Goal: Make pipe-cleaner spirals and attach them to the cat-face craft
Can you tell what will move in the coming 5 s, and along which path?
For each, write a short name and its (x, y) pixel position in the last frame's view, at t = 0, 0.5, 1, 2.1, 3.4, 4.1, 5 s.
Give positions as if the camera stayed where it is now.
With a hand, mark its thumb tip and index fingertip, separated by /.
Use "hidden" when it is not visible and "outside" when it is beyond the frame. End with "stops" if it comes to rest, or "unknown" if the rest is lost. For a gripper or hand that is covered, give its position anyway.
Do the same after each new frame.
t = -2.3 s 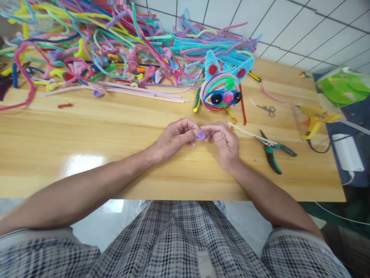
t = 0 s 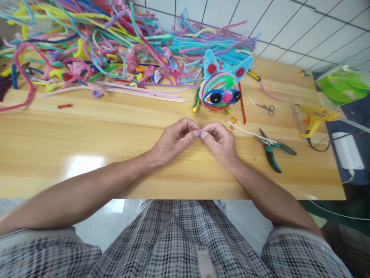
purple pipe-cleaner spiral: (199, 134) (201, 135) (200, 133) (200, 131) (195, 132) (190, 124) (154, 114)
left hand: (201, 133)/(197, 133) (204, 135)/(196, 139) (202, 134)/(193, 138) (204, 135)/(196, 139) (155, 110)/(152, 115) (190, 127)/(190, 125) (266, 202)/(249, 183)
right hand: (199, 132)/(202, 135) (199, 131)/(202, 134) (203, 128)/(203, 131) (199, 131)/(201, 133) (201, 131)/(199, 130) (215, 121)/(208, 125) unknown

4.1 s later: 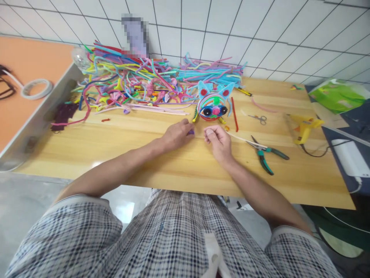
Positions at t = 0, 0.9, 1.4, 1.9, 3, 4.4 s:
purple pipe-cleaner spiral: (191, 132) (164, 124) stops
left hand: (191, 135)/(192, 133) (240, 186)/(233, 176) (211, 160)/(211, 144) (229, 182)/(239, 156) (230, 164)/(231, 162) (228, 163)/(226, 163)

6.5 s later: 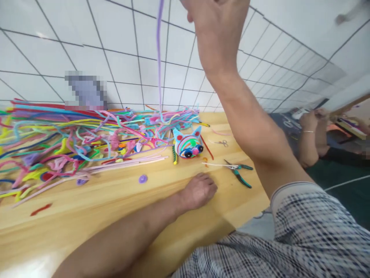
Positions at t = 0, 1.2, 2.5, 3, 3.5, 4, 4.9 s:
long lilac pipe cleaner: hidden (230, 196) (195, 183) (223, 198) (234, 207) (231, 203) (229, 207)
left hand: (215, 190)/(210, 193) (164, 121)/(162, 117) (205, 185)/(196, 182) (187, 180)/(184, 179) (189, 186)/(186, 188) (191, 184)/(183, 193) (192, 189)/(189, 191)

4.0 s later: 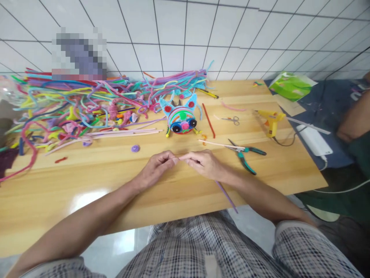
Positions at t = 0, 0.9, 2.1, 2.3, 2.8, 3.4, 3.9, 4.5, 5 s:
long lilac pipe cleaner: (220, 185) (218, 187) (205, 191) (207, 191) (204, 192) (196, 192) (202, 189) (209, 190) (202, 190)
left hand: (177, 159)/(171, 166) (180, 164)/(179, 165) (179, 162)/(176, 161) (179, 164)/(176, 165) (178, 162)/(177, 162) (178, 157)/(175, 158) (177, 158)/(180, 157) (178, 162)/(181, 162) (177, 162)/(181, 162)
right hand: (186, 159)/(178, 159) (183, 159)/(184, 163) (183, 158)/(183, 162) (183, 159)/(183, 164) (182, 157)/(182, 162) (176, 158)/(180, 160) (180, 158)/(183, 159) (180, 161)/(183, 162) (180, 162)/(182, 164)

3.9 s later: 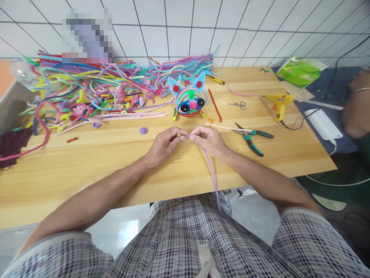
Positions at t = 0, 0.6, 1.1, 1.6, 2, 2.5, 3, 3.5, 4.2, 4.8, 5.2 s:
long lilac pipe cleaner: (210, 167) (218, 168) (211, 168) (210, 168) (215, 167) (200, 175) (208, 161) (204, 131) stops
left hand: (186, 137)/(188, 137) (186, 142)/(190, 141) (185, 141)/(189, 142) (187, 139)/(187, 138) (185, 140)/(185, 143) (186, 131)/(184, 138) (183, 120)/(180, 124) (194, 69)/(180, 90) (189, 90)/(185, 96) (194, 74)/(187, 87) (194, 83)/(183, 94)
right hand: (189, 137)/(191, 140) (189, 140)/(191, 142) (189, 140)/(190, 143) (190, 138)/(190, 140) (193, 139)/(192, 143) (185, 137)/(190, 140) (187, 122)/(189, 126) (184, 81)/(195, 94) (195, 89)/(198, 95) (191, 89)/(196, 97) (188, 89)/(193, 99)

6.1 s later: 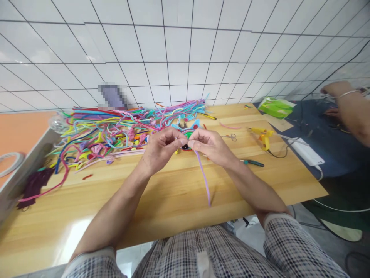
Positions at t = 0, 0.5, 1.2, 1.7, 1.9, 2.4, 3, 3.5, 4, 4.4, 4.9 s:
long lilac pipe cleaner: (204, 175) (205, 176) (186, 178) (182, 177) (189, 179) (189, 174) (185, 176) (194, 169) (194, 173) (192, 169) (189, 169)
left hand: (191, 142)/(183, 144) (192, 140)/(184, 141) (191, 136)/(187, 140) (188, 132)/(186, 143) (192, 139)/(185, 141) (191, 136)/(189, 139) (187, 133)/(186, 143) (193, 135)/(187, 142) (195, 139)/(187, 141) (191, 134)/(188, 141) (190, 134)/(187, 142)

